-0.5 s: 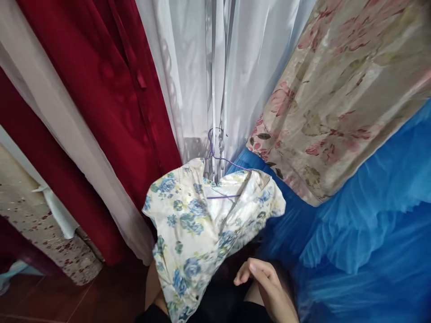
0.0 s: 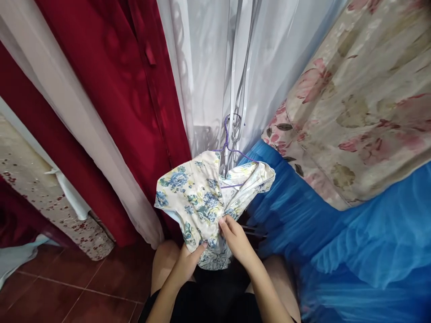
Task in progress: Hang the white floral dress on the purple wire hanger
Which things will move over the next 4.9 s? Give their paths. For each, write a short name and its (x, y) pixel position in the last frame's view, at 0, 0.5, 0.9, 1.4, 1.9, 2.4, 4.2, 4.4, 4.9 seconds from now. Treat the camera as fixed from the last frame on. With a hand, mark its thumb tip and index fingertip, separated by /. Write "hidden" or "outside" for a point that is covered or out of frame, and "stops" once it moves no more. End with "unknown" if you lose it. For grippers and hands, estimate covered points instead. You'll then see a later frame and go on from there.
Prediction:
white floral dress: (212, 205) (214, 202) (216, 202) (222, 199) (221, 200) (219, 200) (226, 205) (234, 217) (247, 240)
left hand: (207, 241)/(204, 225) (206, 237)/(209, 228) (214, 233)/(214, 221) (224, 227)/(225, 224) (224, 228)/(223, 233) (221, 167)/(229, 167) (187, 184)/(188, 187) (208, 200)/(212, 203) (259, 224)/(260, 224)
right hand: (222, 219)/(224, 229) (222, 221)/(224, 227) (227, 222)/(229, 231) (224, 227)/(224, 235) (225, 164)/(225, 171) (226, 174)/(226, 181) (216, 219)/(221, 223) (231, 230)/(233, 232) (253, 230)/(255, 227)

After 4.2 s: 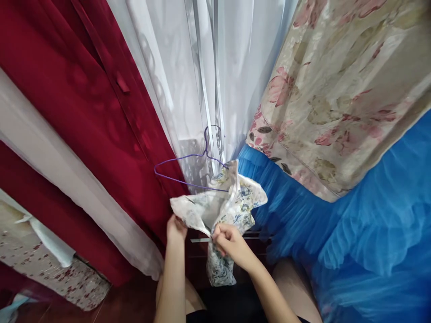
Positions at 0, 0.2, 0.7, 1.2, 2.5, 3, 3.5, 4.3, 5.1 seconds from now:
white floral dress: (224, 220) (234, 230) (250, 255) (275, 269) (217, 218) (216, 224) (217, 240) (236, 232) (225, 232)
purple wire hanger: (201, 168) (201, 168) (201, 168) (201, 168) (201, 168) (212, 167) (158, 176) (239, 153) (224, 177)
left hand: (180, 204)/(182, 207) (205, 218)/(209, 220) (258, 236)/(259, 236) (244, 271)/(232, 271) (163, 192)/(164, 189) (172, 169)/(171, 173) (160, 164)/(161, 180) unknown
right hand: (215, 238)/(220, 242) (233, 246)/(235, 248) (254, 242)/(256, 238) (290, 258)/(297, 258) (248, 178)/(246, 179) (264, 180)/(258, 189) (241, 250)/(210, 228) (313, 182)/(307, 183) (240, 255)/(238, 261)

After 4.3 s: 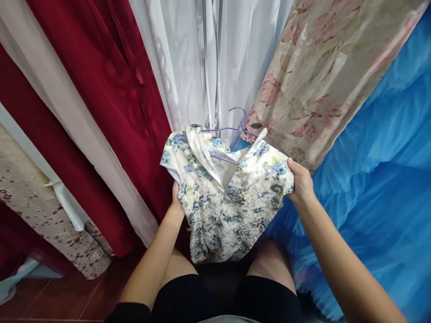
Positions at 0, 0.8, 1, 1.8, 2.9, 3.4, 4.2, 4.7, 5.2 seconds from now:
white floral dress: (226, 199) (218, 201) (216, 201) (224, 200) (216, 209) (223, 190) (254, 224) (262, 213) (248, 201)
purple wire hanger: (232, 139) (222, 155) stops
right hand: (283, 158)/(281, 162) (228, 217)/(226, 223) (218, 215)/(220, 222) (226, 227)/(229, 236) (223, 165)/(225, 170) (218, 194)/(222, 198) (245, 214)/(243, 218) (288, 168)/(292, 174) (261, 147)/(260, 148)

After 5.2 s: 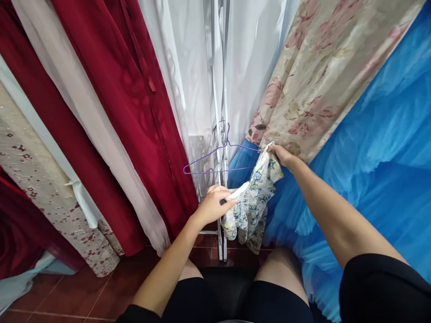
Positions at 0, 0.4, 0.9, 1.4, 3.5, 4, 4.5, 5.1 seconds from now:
white floral dress: (254, 202) (233, 196) (227, 191) (236, 198) hidden (217, 206) (218, 201) (220, 202)
purple wire hanger: (226, 157) (226, 157) (226, 157) (229, 148) hidden (216, 159) stops
left hand: (237, 201)/(235, 202) (190, 181)/(190, 184) (190, 154)/(195, 149) (208, 161)/(206, 156) unknown
right hand: (267, 149)/(266, 150) (258, 157)/(253, 157) (250, 154)/(250, 157) (271, 153)/(270, 158) (271, 258)/(258, 245) (223, 211)/(227, 222) (220, 225)/(224, 234) (216, 161)/(217, 167)

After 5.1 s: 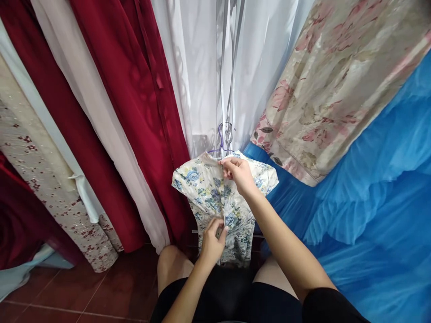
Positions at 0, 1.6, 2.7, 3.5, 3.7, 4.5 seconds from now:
white floral dress: (224, 203) (235, 202) (259, 238) (224, 205) (220, 200) (223, 196)
left hand: (225, 227)/(227, 226) (201, 190)/(202, 189) (237, 240)/(230, 239) (189, 191)/(188, 194) (179, 171)/(181, 172) (179, 158)/(185, 159)
right hand: (222, 161)/(222, 167) (229, 208)/(229, 214) (269, 215)/(268, 213) (247, 163)/(244, 161) stops

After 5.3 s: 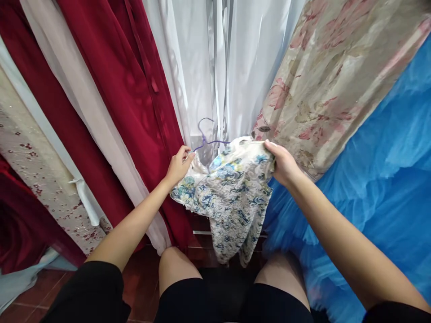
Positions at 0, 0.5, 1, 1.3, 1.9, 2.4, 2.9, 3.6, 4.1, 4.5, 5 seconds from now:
white floral dress: (232, 190) (174, 253) (225, 208) (222, 206) (225, 206) (225, 207) (221, 211) (223, 212) (227, 211) (231, 206) (229, 202)
purple wire hanger: (207, 147) (174, 203) (237, 151) (223, 153) (222, 150) (224, 151) (228, 158) stops
left hand: (194, 155)/(192, 153) (196, 162)/(210, 188) (167, 192)/(193, 188) (194, 217)/(193, 205) (201, 210)/(200, 204) (203, 211)/(202, 205) (205, 230)/(205, 224) (215, 240)/(215, 228) (205, 228)/(189, 217) (234, 225)/(234, 229) (235, 231)/(235, 235)
right hand: (263, 142)/(254, 149) (231, 197)/(226, 189) (279, 177)/(275, 185) (267, 163)/(266, 171) (272, 160)/(268, 165) (267, 160)/(264, 166) (290, 193)/(288, 192) (229, 214)/(232, 219) (237, 224)/(239, 231) (232, 216)/(236, 225) (233, 162)/(232, 167)

